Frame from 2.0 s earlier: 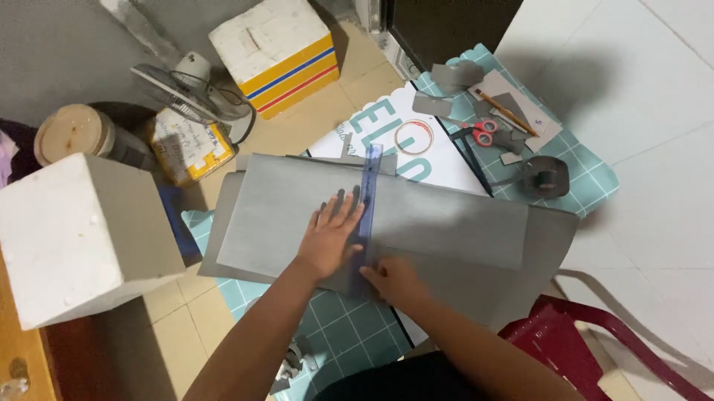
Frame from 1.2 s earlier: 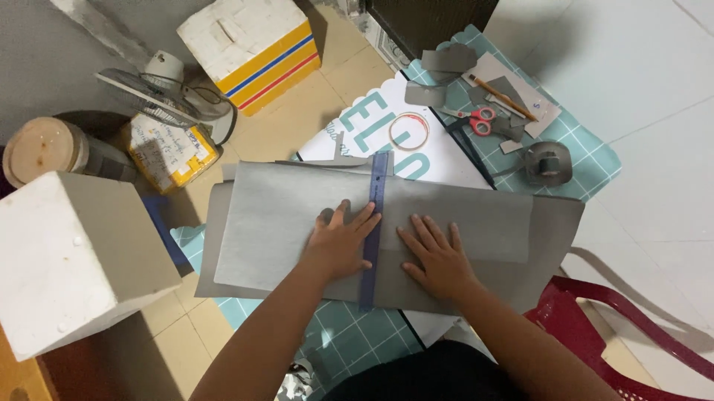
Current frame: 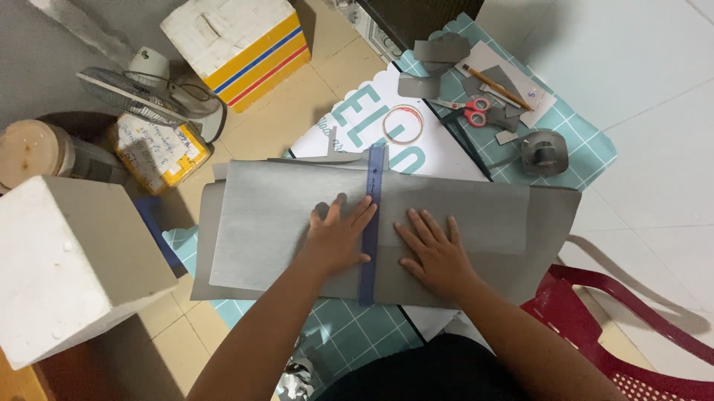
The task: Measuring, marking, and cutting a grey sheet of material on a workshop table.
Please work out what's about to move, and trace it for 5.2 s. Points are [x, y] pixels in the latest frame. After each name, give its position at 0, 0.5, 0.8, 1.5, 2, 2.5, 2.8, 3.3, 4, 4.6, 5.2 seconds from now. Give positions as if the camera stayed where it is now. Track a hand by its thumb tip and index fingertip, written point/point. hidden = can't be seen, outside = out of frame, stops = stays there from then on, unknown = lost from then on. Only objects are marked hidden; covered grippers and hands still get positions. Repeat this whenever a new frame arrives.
orange pencil: [499, 88] [499, 88] [499, 88] [499, 88] [499, 88] [495, 86] [492, 84] [489, 98] [410, 233] [407, 217] [432, 188]
right hand: [398, 260]/[396, 227] [398, 259]/[396, 226] [399, 260]/[396, 225] [400, 260]/[397, 226] [461, 181]/[472, 168] [522, 101]/[522, 105] [517, 98]/[517, 101] [471, 122]/[477, 118] [394, 243]/[390, 240] [393, 230]/[388, 227] [406, 194]/[401, 196]

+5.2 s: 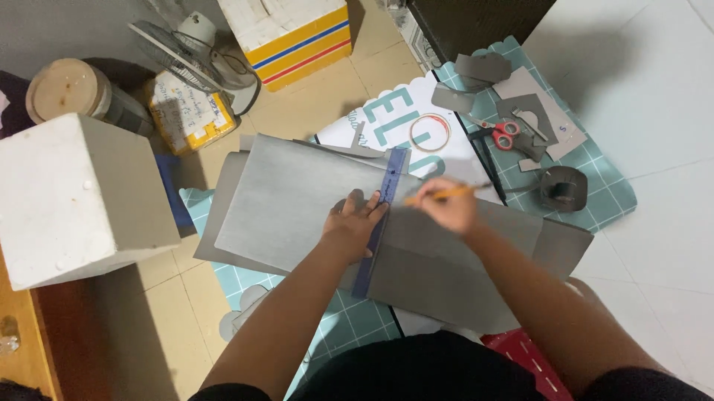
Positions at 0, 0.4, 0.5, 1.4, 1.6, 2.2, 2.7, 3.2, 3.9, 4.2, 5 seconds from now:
blue plastic ruler: [379, 221] [380, 221] [380, 221] [380, 220] [380, 221] [380, 220] [379, 220] [345, 223] [337, 219] [344, 221] [403, 222]
orange pencil: [446, 194] [416, 234] [415, 234] [441, 200] [419, 232] [413, 232] [436, 174] [475, 228] [465, 275] [483, 272] [491, 267]
left hand: [366, 253]/[382, 207] [368, 254]/[384, 207] [367, 255]/[384, 207] [367, 254]/[382, 206] [367, 254]/[384, 207] [366, 254]/[383, 205] [367, 255]/[383, 206] [341, 251]/[343, 199] [351, 246]/[327, 201] [360, 249]/[339, 214] [428, 247]/[389, 215]
right hand: [419, 196]/[414, 197] [394, 242]/[393, 239] [393, 241]/[393, 238] [410, 209]/[409, 208] [395, 240]/[397, 238] [388, 239]/[393, 239] [411, 184]/[408, 181] [470, 213]/[456, 206] [456, 275]/[448, 251] [467, 271]/[461, 251] [455, 270]/[445, 252]

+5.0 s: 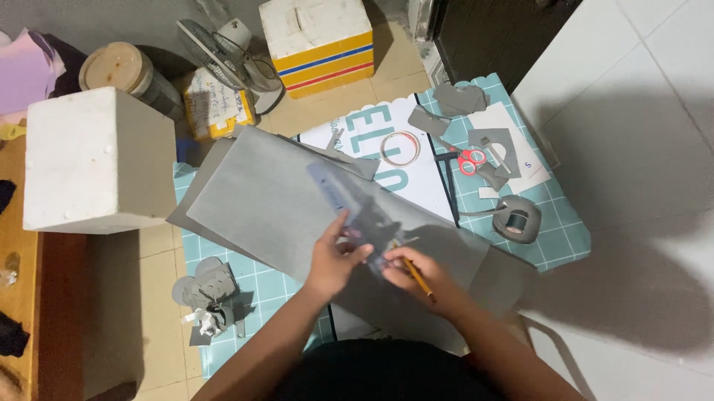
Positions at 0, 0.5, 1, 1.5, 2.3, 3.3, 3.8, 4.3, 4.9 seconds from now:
blue plastic ruler: [348, 219] [411, 166] [404, 174] stops
orange pencil: [416, 275] [446, 208] [422, 200] [423, 188] stops
red-handled scissors: [463, 156] [463, 156] [463, 156] [463, 156] [475, 147] [323, 290] [311, 289] [317, 290] [315, 275]
left hand: [369, 248]/[342, 214] [315, 215]/[305, 201] [315, 245]/[304, 218] [314, 246]/[303, 217] [295, 273]/[301, 225] [291, 262]/[302, 249] [299, 268]/[296, 251] [297, 271]/[302, 264] [309, 258]/[314, 238]
right hand: [384, 272]/[384, 257] [438, 206]/[439, 196] [427, 206]/[425, 184] [440, 163]/[451, 161] [483, 159]/[483, 152] [308, 298]/[319, 291] [297, 282]/[298, 284] [304, 291]/[315, 293] [307, 271]/[309, 281]

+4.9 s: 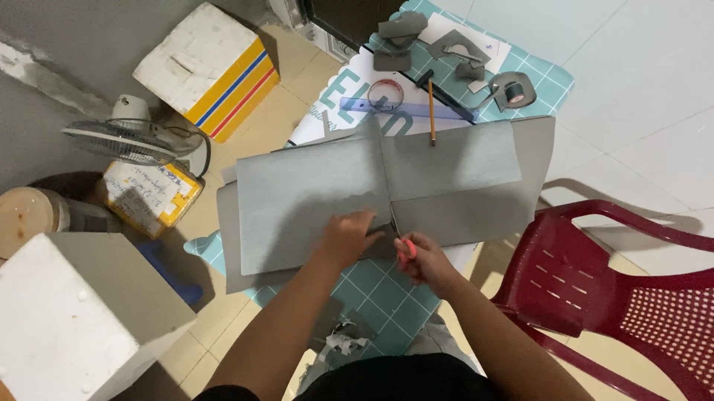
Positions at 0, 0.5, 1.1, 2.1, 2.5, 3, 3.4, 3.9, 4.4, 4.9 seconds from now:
red-handled scissors: [403, 238] [403, 236] [398, 226] [396, 228] [395, 224] [396, 223] stops
left hand: [380, 235]/[372, 216] [372, 235]/[377, 220] [373, 234]/[383, 222] [371, 237]/[382, 226] [371, 237]/[381, 225] [372, 240]/[382, 222] [370, 243]/[383, 219] [369, 236]/[380, 217] [370, 245]/[383, 220] [374, 246]/[385, 223]
right hand: [396, 239]/[399, 249] [392, 234]/[398, 242] [391, 225]/[398, 235] [392, 231]/[395, 237] [387, 226]/[392, 231] [388, 225]/[394, 229] [392, 221]/[393, 226] stops

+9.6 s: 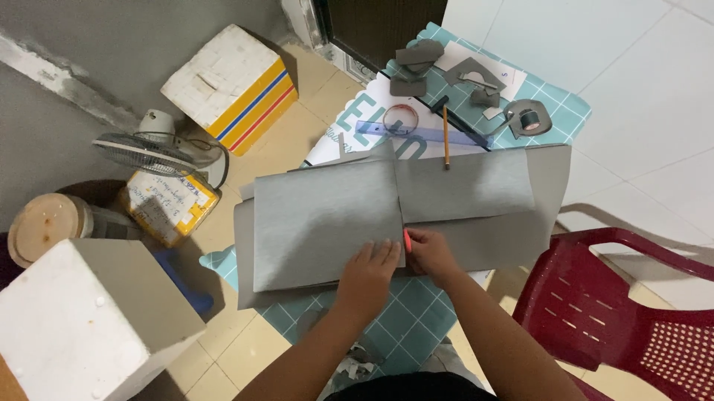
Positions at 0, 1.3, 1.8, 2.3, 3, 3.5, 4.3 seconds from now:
red-handled scissors: [406, 232] [406, 226] [406, 226] [405, 222] stops
right hand: [399, 239]/[400, 234] [399, 234]/[401, 231] [398, 233]/[401, 229] [398, 230]/[401, 226] [395, 226]/[397, 223] stops

